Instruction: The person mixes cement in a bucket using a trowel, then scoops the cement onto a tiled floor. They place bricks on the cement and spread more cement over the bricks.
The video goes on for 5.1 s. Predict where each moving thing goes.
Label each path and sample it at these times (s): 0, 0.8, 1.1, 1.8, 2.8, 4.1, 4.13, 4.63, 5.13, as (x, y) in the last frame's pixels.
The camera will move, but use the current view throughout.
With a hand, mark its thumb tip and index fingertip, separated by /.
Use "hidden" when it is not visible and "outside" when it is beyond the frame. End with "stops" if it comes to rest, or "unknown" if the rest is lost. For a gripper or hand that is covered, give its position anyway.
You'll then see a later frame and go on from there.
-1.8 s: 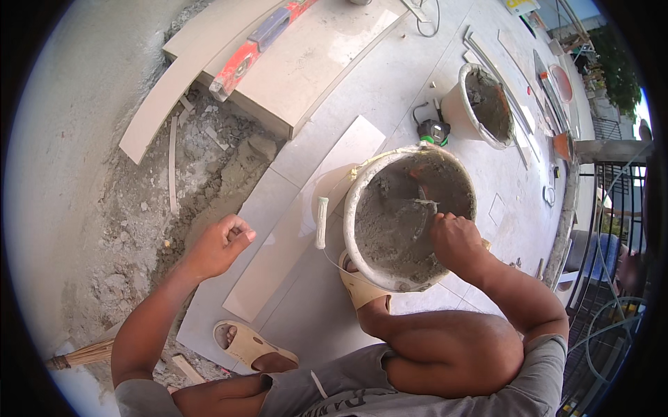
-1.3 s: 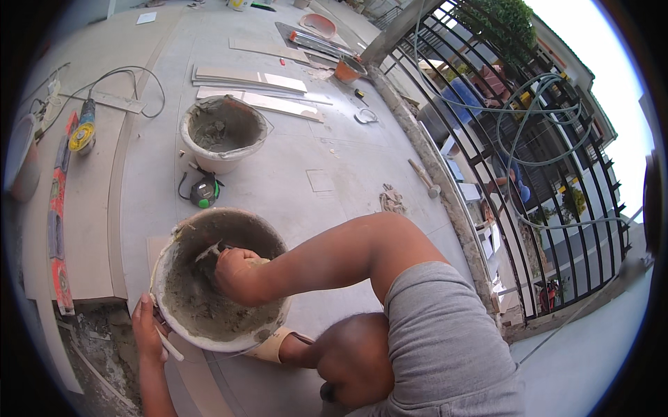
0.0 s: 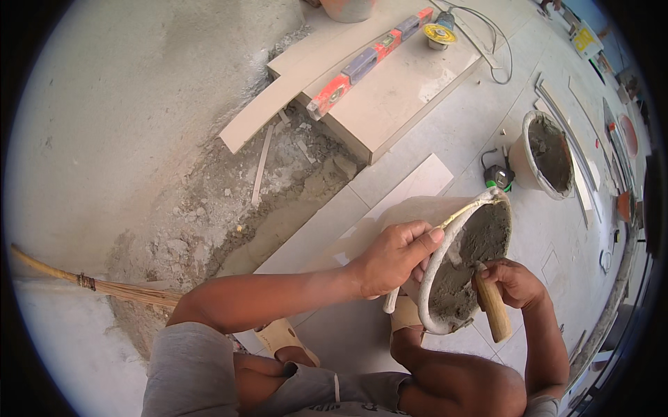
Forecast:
white cement bucket with yellow-tied handle: (454, 261) (299, 315) (293, 312) (279, 309) (277, 321) (287, 316) (286, 315) (272, 316) (273, 356)
wooden-handled trowel: (483, 276) (324, 258) (325, 273) (342, 216) (365, 176) (311, 285) (311, 291) (304, 297) (332, 191)
left hand: (436, 234)/(436, 255) (231, 330)/(251, 339) (230, 330)/(249, 337) (202, 338)/(221, 341) (196, 346)/(210, 343) (221, 334)/(241, 339) (221, 334)/(240, 339) (202, 348)/(216, 348) (203, 387)/(215, 385)
right hand: (484, 272)/(476, 289) (340, 257)/(332, 250) (334, 288)/(335, 280) (366, 220)/(365, 212) (374, 170)/(369, 184) (323, 289)/(326, 282) (324, 293)/(327, 285) (325, 292)/(327, 290) (348, 202)/(349, 194)

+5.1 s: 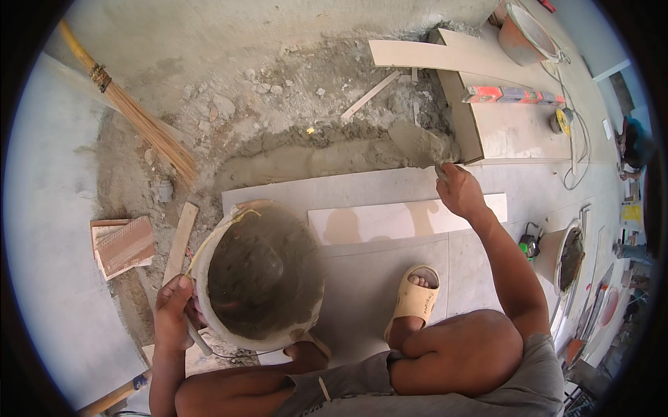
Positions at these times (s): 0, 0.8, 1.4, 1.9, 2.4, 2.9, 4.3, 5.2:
white cement bucket with yellow-tied handle: (260, 275) (253, 263) (245, 282) (242, 292) (243, 291) (243, 284) (232, 265) (217, 273)
wooden-handled trowel: (433, 162) (327, 196) (276, 272) (259, 259) (248, 167) (283, 163) (300, 294) (300, 294)
left hand: (166, 273)/(181, 277) (170, 268)/(185, 273) (180, 279)/(196, 291) (157, 316)/(169, 310) (158, 313)/(168, 313) (156, 305)/(167, 305) (193, 241)/(203, 243) (158, 245)/(172, 242)
right hand: (441, 180)/(444, 175) (345, 204)/(349, 211) (305, 279)/(304, 272) (304, 260)/(309, 254) (277, 177)/(279, 168) (305, 160)/(315, 157) (528, 302)/(532, 298) (507, 365)/(502, 373)

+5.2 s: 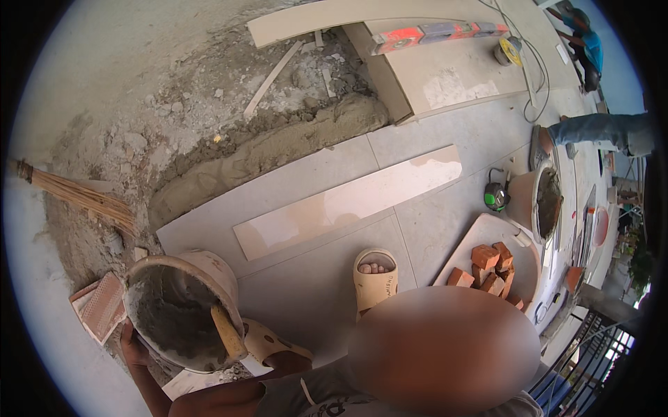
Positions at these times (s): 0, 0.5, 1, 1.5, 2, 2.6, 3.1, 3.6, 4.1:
white cement bucket with yellow-tied handle: (184, 311) (171, 302) stops
long red brick: hidden (478, 226) (340, 161) (360, 113) (366, 113) (367, 113) (367, 111) (366, 115) (358, 116)
left hand: (125, 306)/(136, 297) (137, 273)/(124, 254) (340, 210)/(303, 153) (341, 143)/(339, 97) (350, 143)/(354, 100) (347, 143)/(355, 101) (352, 138)/(352, 99) (352, 138)/(350, 104) (268, 133)/(276, 91)
right hand: (508, 313)/(506, 320) (489, 237)/(488, 237) (336, 190)/(330, 195) (342, 245)/(338, 247) (337, 255)/(336, 252) (337, 251)/(337, 250) (339, 259)/(338, 255) (354, 254)/(354, 251) (461, 251)/(463, 245)

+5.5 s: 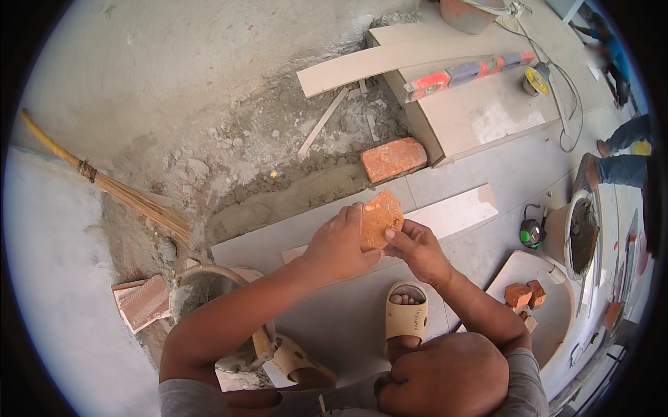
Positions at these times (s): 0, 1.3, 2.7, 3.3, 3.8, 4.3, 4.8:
long orange brick: (381, 220) (330, 178) (328, 177) (328, 177) (332, 176) (328, 178) (334, 182)
left hand: (378, 257)/(355, 202) (325, 206)/(323, 165) (314, 207)/(313, 169) (314, 206)/(314, 169) (312, 207)/(313, 167) (316, 205)/(312, 166) (295, 202)/(292, 160)
right hand: (389, 231)/(380, 229) (396, 278)/(397, 274) (397, 283)/(400, 276) (397, 283)/(400, 275) (406, 284)/(410, 275) (440, 288)/(445, 279) (524, 271)/(529, 266)

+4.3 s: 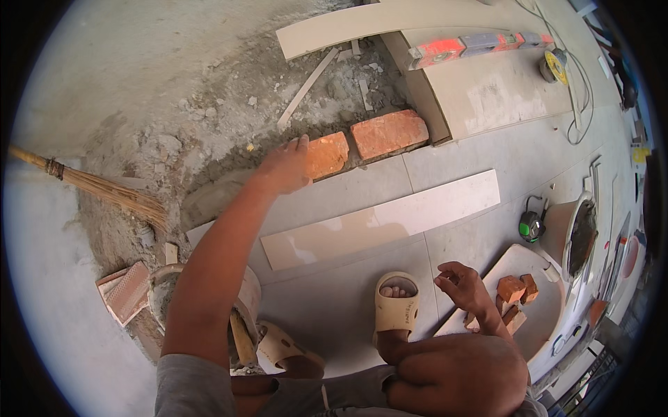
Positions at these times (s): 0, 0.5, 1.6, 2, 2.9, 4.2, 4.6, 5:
short half brick: hidden hidden (464, 246) (257, 183) (253, 184) (258, 180) stops
pale dusty brick: hidden hidden hidden hidden hidden hidden (521, 321) (504, 264)
left hand: (305, 181)/(301, 136) (281, 176)/(278, 129) outside/(218, 400) outside/(237, 405) outside/(209, 380) unknown
right hand: (437, 281)/(443, 269) (524, 270)/(529, 264) (467, 270)/(478, 227) (291, 197)/(263, 158) (282, 187)/(260, 165) (490, 308)/(515, 299) (519, 337)/(527, 323) (508, 300)/(516, 259)

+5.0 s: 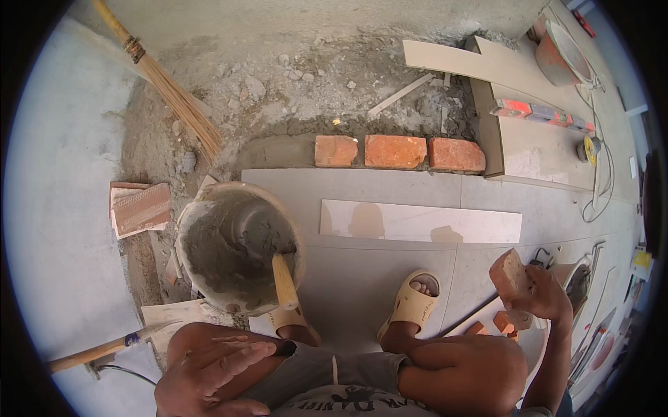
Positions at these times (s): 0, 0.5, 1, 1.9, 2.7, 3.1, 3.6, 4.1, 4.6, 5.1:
pale dusty brick: (511, 277) (273, 143) (255, 160) (253, 161) (257, 163) stops
left hand: (266, 411)/(263, 348) (262, 413)/(266, 369) (217, 379)/(210, 320) (211, 366)/(214, 315) (201, 373)/(216, 332) (205, 370)/(214, 326) (209, 388)/(220, 346) (211, 388)/(222, 350) (209, 386)/(221, 352) (210, 390)/(224, 360)
right hand: (511, 306)/(520, 277) (285, 162)/(282, 119) (265, 176)/(255, 144) (271, 171)/(251, 150) (275, 168)/(259, 155) (282, 171)/(262, 152) (275, 169)/(256, 150) (278, 167)/(258, 151) (278, 162)/(259, 151) (277, 160)/(262, 147)

